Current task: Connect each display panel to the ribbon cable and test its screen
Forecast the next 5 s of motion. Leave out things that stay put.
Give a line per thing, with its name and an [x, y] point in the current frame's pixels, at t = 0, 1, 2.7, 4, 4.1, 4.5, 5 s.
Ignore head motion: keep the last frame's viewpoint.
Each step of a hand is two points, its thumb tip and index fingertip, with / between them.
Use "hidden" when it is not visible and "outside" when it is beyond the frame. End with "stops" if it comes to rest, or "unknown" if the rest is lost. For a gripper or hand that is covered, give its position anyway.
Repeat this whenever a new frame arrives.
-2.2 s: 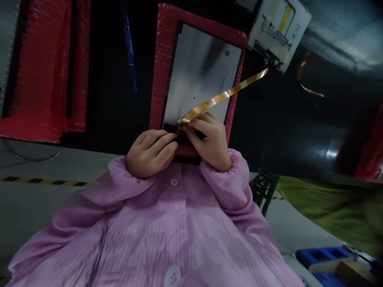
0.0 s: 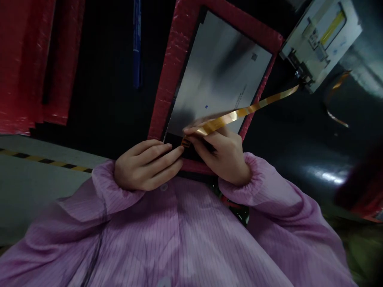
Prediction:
right hand: [193, 137]/[183, 134] [194, 139]/[182, 136] [194, 140]/[181, 141] [194, 141]/[183, 139] [194, 141]/[183, 139] [198, 138]/[186, 138] [202, 137]/[191, 140]

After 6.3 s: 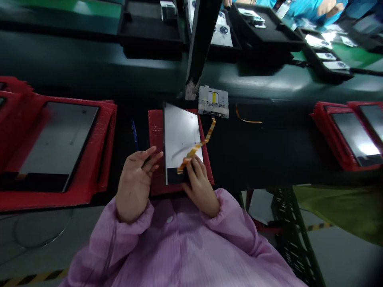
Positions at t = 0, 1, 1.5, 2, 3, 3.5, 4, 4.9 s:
tablet display panel: [183, 145] [179, 146] [174, 146] [176, 146] [188, 145] [202, 138] [173, 121] [176, 126]
long gold ribbon cable: [202, 144] [210, 118] stops
left hand: [144, 165]/[147, 153] [184, 134]/[182, 98] [174, 133]/[174, 99] [177, 134]/[176, 99] [157, 117]/[168, 93] [158, 115]/[179, 117] [128, 109]/[164, 104] [139, 112]/[166, 110]
right hand: [186, 179]/[186, 157] [181, 186]/[184, 162] [217, 115]/[209, 105] [208, 106]/[201, 100] [192, 138]/[188, 105] [221, 131]/[216, 105] [187, 133]/[186, 97] [177, 129]/[170, 124]

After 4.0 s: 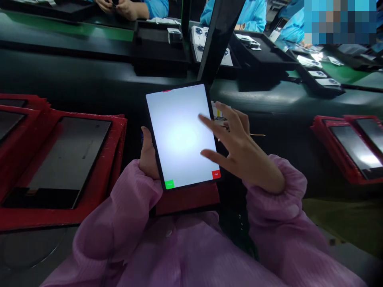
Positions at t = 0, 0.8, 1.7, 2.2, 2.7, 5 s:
tablet display panel: [183, 136] [184, 140] [188, 138] [190, 140] [192, 144] [186, 141]
left hand: [143, 126]/[176, 122] [152, 128]/[177, 126] [150, 127]/[191, 127] [151, 130]/[190, 130] [156, 133]/[181, 132] [154, 129]/[176, 136]
right hand: [202, 151]/[200, 118] [189, 145]/[182, 140] unknown

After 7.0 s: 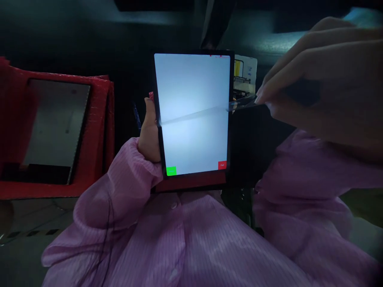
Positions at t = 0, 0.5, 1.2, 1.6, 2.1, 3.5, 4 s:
tablet display panel: [193, 114] [191, 113] [194, 114] [192, 116] [187, 112] [202, 136] [199, 135]
clear protective film: [206, 112] [244, 116] [224, 101] hidden hidden hidden hidden
left hand: [146, 95]/[178, 100] [145, 95]/[171, 99] [146, 93]/[174, 100] [144, 94]/[183, 95] [137, 92]/[172, 84] [187, 153]/[200, 112] [186, 145]/[196, 110]
right hand: [266, 93]/[256, 105] [266, 71]/[267, 76] [243, 74]/[242, 65] [186, 131]/[181, 83] [193, 105]/[176, 87] [232, 79]/[222, 50] [231, 83]/[220, 75]

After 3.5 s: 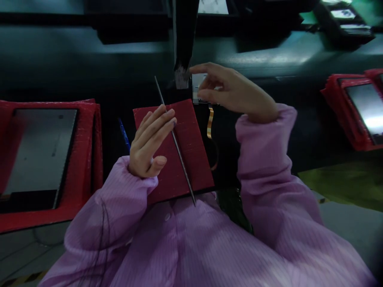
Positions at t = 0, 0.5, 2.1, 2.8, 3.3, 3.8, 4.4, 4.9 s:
tablet display panel: [177, 143] [174, 143] [166, 147] [168, 145] [167, 145] [160, 146] [171, 148] [176, 148]
long gold ribbon cable: [211, 136] [211, 136] [220, 143] [224, 144] [208, 142] [213, 137] [215, 141] [215, 141]
left hand: [162, 159]/[174, 124] [162, 153]/[170, 122] [151, 143]/[160, 128] [160, 159]/[168, 133] [159, 163]/[169, 133] [154, 147]/[148, 116] unknown
right hand: [198, 95]/[188, 74] [206, 95]/[196, 90] [184, 185]/[184, 184] [185, 185]/[189, 177] [182, 173]/[184, 169] [225, 152]/[214, 154] [215, 161]/[223, 143] [198, 153]/[197, 140]

